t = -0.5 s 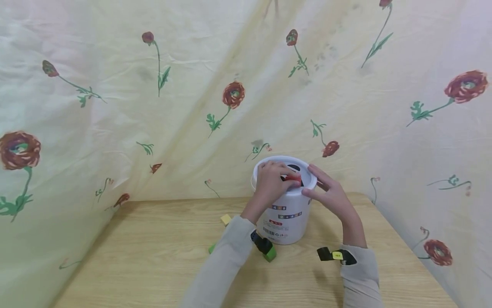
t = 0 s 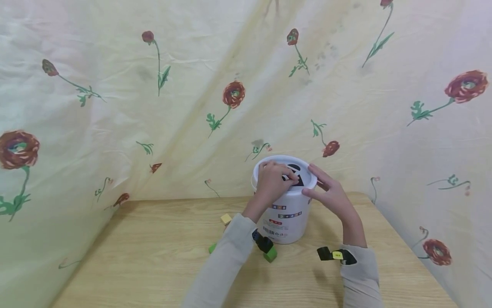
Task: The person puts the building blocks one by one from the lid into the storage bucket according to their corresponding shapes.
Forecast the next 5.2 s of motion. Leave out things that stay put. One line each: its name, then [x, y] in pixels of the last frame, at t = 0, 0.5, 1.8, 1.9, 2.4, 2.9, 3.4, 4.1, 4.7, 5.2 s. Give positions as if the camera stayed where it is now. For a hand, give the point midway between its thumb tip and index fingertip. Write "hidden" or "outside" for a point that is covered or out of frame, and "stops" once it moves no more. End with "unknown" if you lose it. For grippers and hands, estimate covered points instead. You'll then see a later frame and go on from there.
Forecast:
green cylinder block: [271, 255] [271, 255] [271, 255] [271, 255] [266, 251] [266, 253] [267, 251] [267, 234] [269, 192] [277, 166]
left hand: [306, 179] [305, 176] [274, 228] [275, 235] [278, 253] [280, 255] [282, 252] [282, 235] [283, 192] [289, 166]

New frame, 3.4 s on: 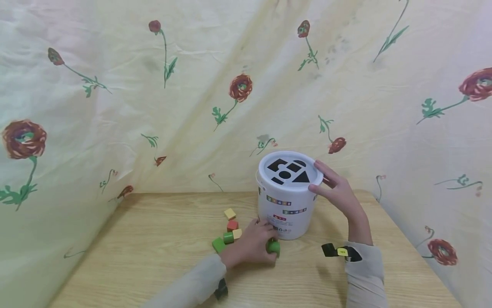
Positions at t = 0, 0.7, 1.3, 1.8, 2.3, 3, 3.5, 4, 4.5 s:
green cylinder block: [274, 248] [276, 230] [279, 187] [287, 161] [286, 161] [285, 166] [286, 167] stops
left hand: [286, 248] [287, 231] [289, 188] [296, 163] [297, 162] [295, 166] [295, 168] stops

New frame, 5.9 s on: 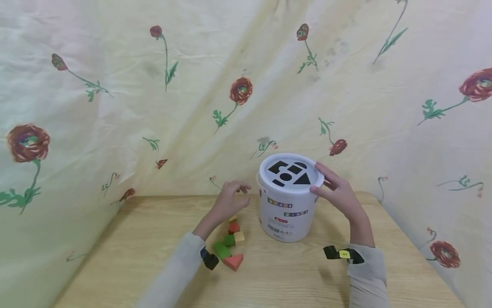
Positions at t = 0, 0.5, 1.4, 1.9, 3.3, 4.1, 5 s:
yellow cube block: [239, 238] [239, 238] [239, 238] [239, 238] [246, 205] [262, 165] [288, 159]
left hand: [258, 193] [251, 220] [247, 237] [248, 238] [254, 208] [270, 166] [297, 159]

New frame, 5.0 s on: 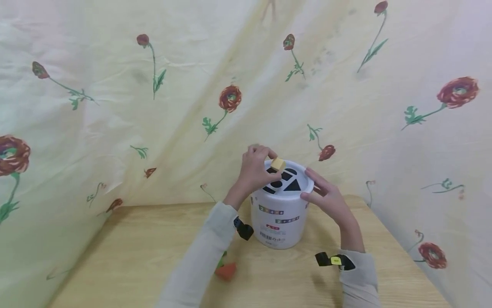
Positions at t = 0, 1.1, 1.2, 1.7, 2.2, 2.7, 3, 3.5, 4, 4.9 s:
yellow cube block: [278, 165] [284, 172] [285, 172] [285, 173] hidden hidden hidden hidden hidden hidden
left hand: [287, 165] [294, 170] [294, 170] [295, 171] [294, 170] [294, 170] [285, 171] [254, 181] [238, 204] [232, 221]

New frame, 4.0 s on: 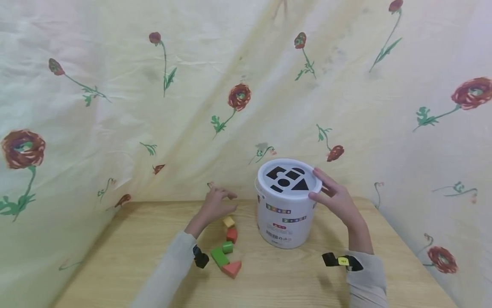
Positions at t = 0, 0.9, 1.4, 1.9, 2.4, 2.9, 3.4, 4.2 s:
yellow half-round block: [228, 222] [228, 222] [229, 221] [229, 220] [228, 218] [228, 211] [230, 198] [272, 159]
left hand: [245, 202] [238, 219] [241, 222] [241, 222] [239, 219] [239, 211] [239, 199] [280, 161]

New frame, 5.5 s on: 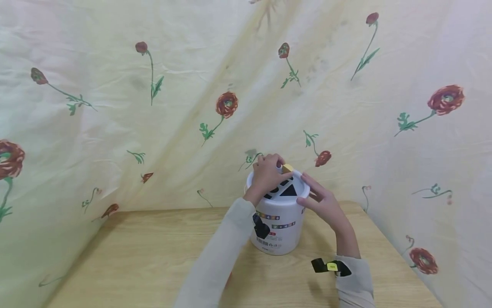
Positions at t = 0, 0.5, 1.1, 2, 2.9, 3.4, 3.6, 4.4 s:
left hand: [296, 168] [297, 171] [297, 171] [246, 176] [231, 233] [231, 246] stops

